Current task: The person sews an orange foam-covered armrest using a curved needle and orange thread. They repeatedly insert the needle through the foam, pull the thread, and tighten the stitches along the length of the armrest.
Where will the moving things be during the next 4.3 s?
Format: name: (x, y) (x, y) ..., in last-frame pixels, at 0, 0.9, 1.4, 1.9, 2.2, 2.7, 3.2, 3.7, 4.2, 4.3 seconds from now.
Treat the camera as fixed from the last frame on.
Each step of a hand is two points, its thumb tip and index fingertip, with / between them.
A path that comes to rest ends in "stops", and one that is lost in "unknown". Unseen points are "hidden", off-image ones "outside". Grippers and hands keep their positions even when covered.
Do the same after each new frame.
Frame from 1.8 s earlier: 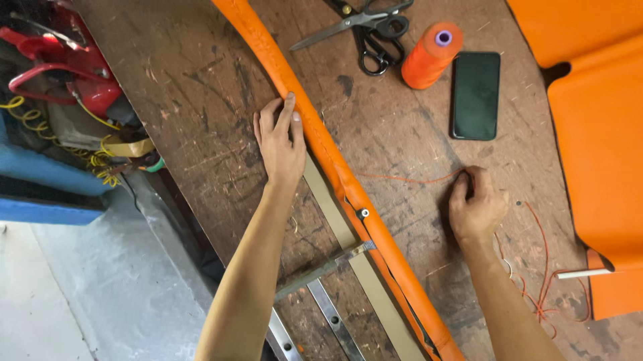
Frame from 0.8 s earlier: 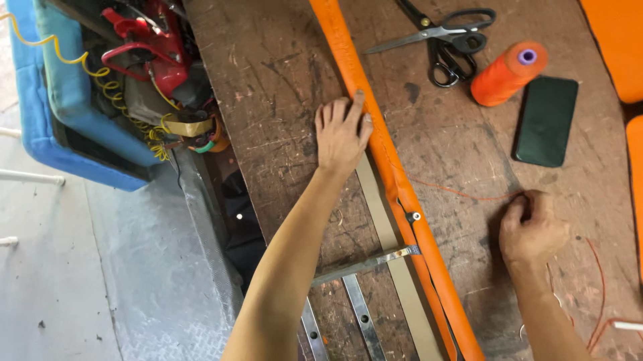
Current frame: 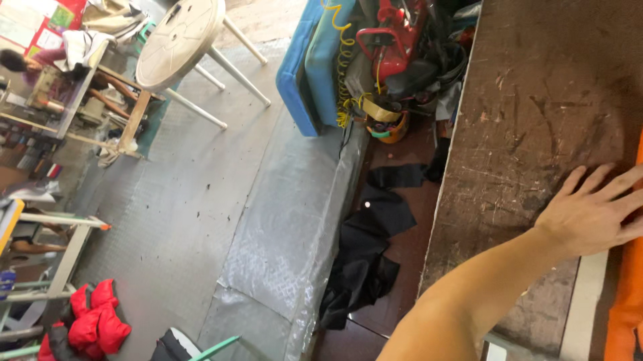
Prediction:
orange sewing thread: hidden outside outside outside outside outside outside outside (638, 336) (640, 344)
left hand: (639, 224)/outside (590, 269)/(568, 257) (591, 264)/(568, 253) (589, 267)/(569, 260) (587, 270)/(575, 259) (589, 273)/(577, 262) (574, 265)/(568, 250) (589, 276)/(577, 251) (585, 273)/(574, 247) (586, 272)/(574, 246)

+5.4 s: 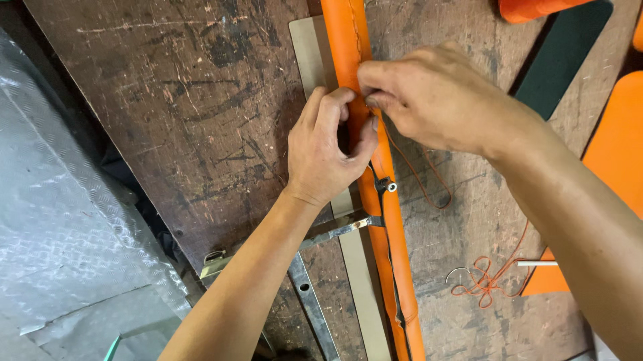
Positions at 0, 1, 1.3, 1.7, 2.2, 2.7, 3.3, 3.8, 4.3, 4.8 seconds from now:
curved needle: (370, 104) (366, 102) (364, 104) (378, 92) (372, 94) (373, 84) (364, 106) hidden hidden hidden
orange sewing thread: (434, 201) (429, 202) (431, 199) (432, 193) (426, 187) (416, 178) (389, 111) (377, 119) (438, 216) (420, 223)
left hand: (371, 122)/(351, 95) (369, 125)/(355, 103) (372, 129)/(356, 105) (355, 125)/(352, 99) (360, 123)/(358, 99) (346, 116)/(349, 97) (339, 119)/(345, 87) (341, 121)/(347, 93) (349, 106)/(350, 89) (358, 120)/(370, 104)
right hand: (378, 98)/(377, 91) (372, 93)/(376, 87) (372, 96)/(372, 88) (376, 95)/(378, 87) (388, 90)/(379, 88) (392, 102)/(397, 70) (388, 147)/(379, 137) (423, 171)/(408, 170) (533, 330)/(523, 313) (481, 273)/(485, 256)

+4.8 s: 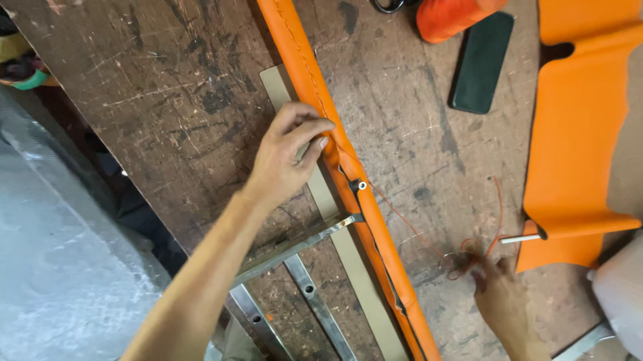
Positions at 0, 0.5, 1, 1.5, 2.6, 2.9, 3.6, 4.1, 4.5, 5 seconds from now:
orange sewing thread: (412, 229) (468, 226) (463, 223) (444, 223) (404, 177) (394, 177) stops
left hand: (325, 141)/(332, 128) (326, 136)/(333, 130) (318, 118)/(326, 124) (334, 129)/(341, 114) (262, 46)/(260, 34) (252, 73)/(233, 43) (262, 71)/(236, 38) (261, 69)/(235, 34) (266, 67)/(242, 32) (265, 66)/(242, 30)
right hand: (476, 271)/(478, 254) (354, 154)/(357, 138) (351, 148)/(351, 140) (347, 161)/(338, 143) (422, 196)/(424, 185) (436, 194)/(441, 193) (436, 190)/(444, 182) stops

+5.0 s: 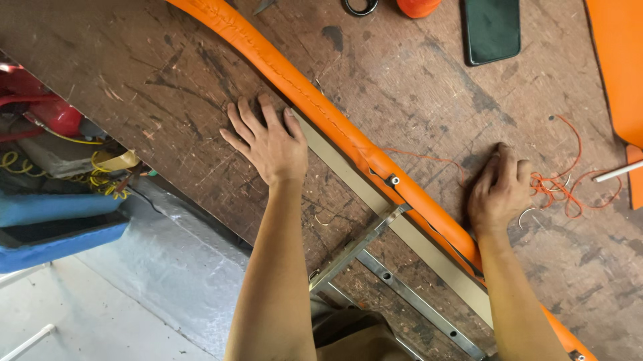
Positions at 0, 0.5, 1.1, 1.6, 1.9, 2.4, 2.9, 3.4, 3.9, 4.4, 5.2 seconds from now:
left hand: (285, 112)/(260, 94) (285, 108)/(260, 90) (287, 106)/(261, 89) (286, 106)/(260, 89) (287, 106)/(261, 89) (288, 107)/(265, 93) (345, 138)/(350, 127) (352, 135)/(356, 133) (353, 131)/(355, 133) (351, 133)/(350, 134) (348, 142)/(355, 123)
right hand: (497, 159)/(500, 149) (495, 159)/(499, 149) (498, 158)/(500, 149) (497, 159)/(499, 147) (493, 161)/(498, 146) (397, 148)/(397, 131) (381, 146)/(378, 133) (382, 150)/(379, 137) (361, 150)/(365, 138) (359, 143)/(360, 139) (363, 141)/(375, 132)

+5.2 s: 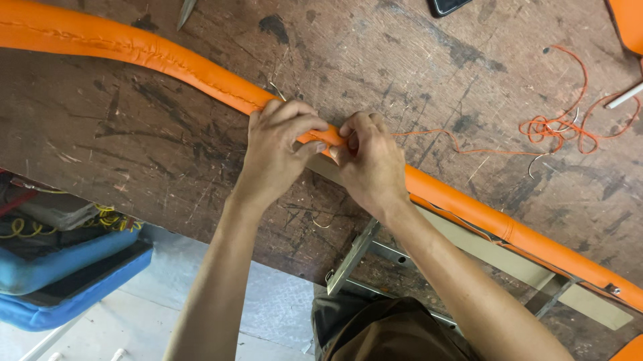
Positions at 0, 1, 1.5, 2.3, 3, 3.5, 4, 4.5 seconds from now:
curved needle: hidden hidden hidden hidden hidden (367, 92) (308, 133) (307, 133)
orange sewing thread: (457, 149) (454, 156) (466, 155) (471, 167) (475, 149) (424, 150) (387, 161) (387, 158)
left hand: (322, 151)/(324, 130) (325, 148)/(285, 132) (325, 145)/(284, 129) (315, 143)/(286, 135) (329, 144)/(291, 135) (333, 148)/(292, 140) (330, 145)/(287, 137) (330, 144)/(288, 136)
right hand: (337, 148)/(348, 134) (351, 152)/(350, 140) (358, 158)/(352, 147) (555, 199)/(559, 191) outside (371, 103)/(366, 97) (308, 127)/(304, 125) (312, 119)/(306, 127)

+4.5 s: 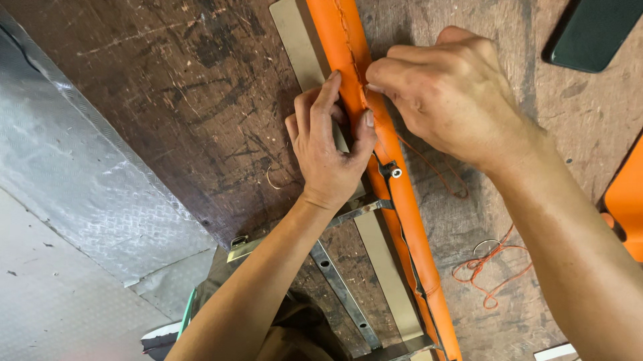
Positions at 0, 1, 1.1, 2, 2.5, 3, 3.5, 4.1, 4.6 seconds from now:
orange sewing thread: (448, 186) (446, 182) (447, 184) (452, 181) (451, 176) (395, 124) (380, 108) (393, 131) (376, 126)
left hand: (371, 118)/(334, 74) (369, 117)/(331, 73) (369, 117)/(331, 73) (370, 117)/(331, 74) (366, 114)/(332, 70) (365, 118)/(334, 74) (357, 117)/(335, 74) (357, 119)/(337, 75) (357, 126)/(337, 83)
right hand: (394, 78)/(379, 83) (385, 87)/(381, 79) (382, 83)/(369, 76) (382, 88)/(385, 83) (388, 88)/(378, 76) (404, 72)/(403, 44) (391, 126)/(385, 105) (397, 150)/(405, 151) outside

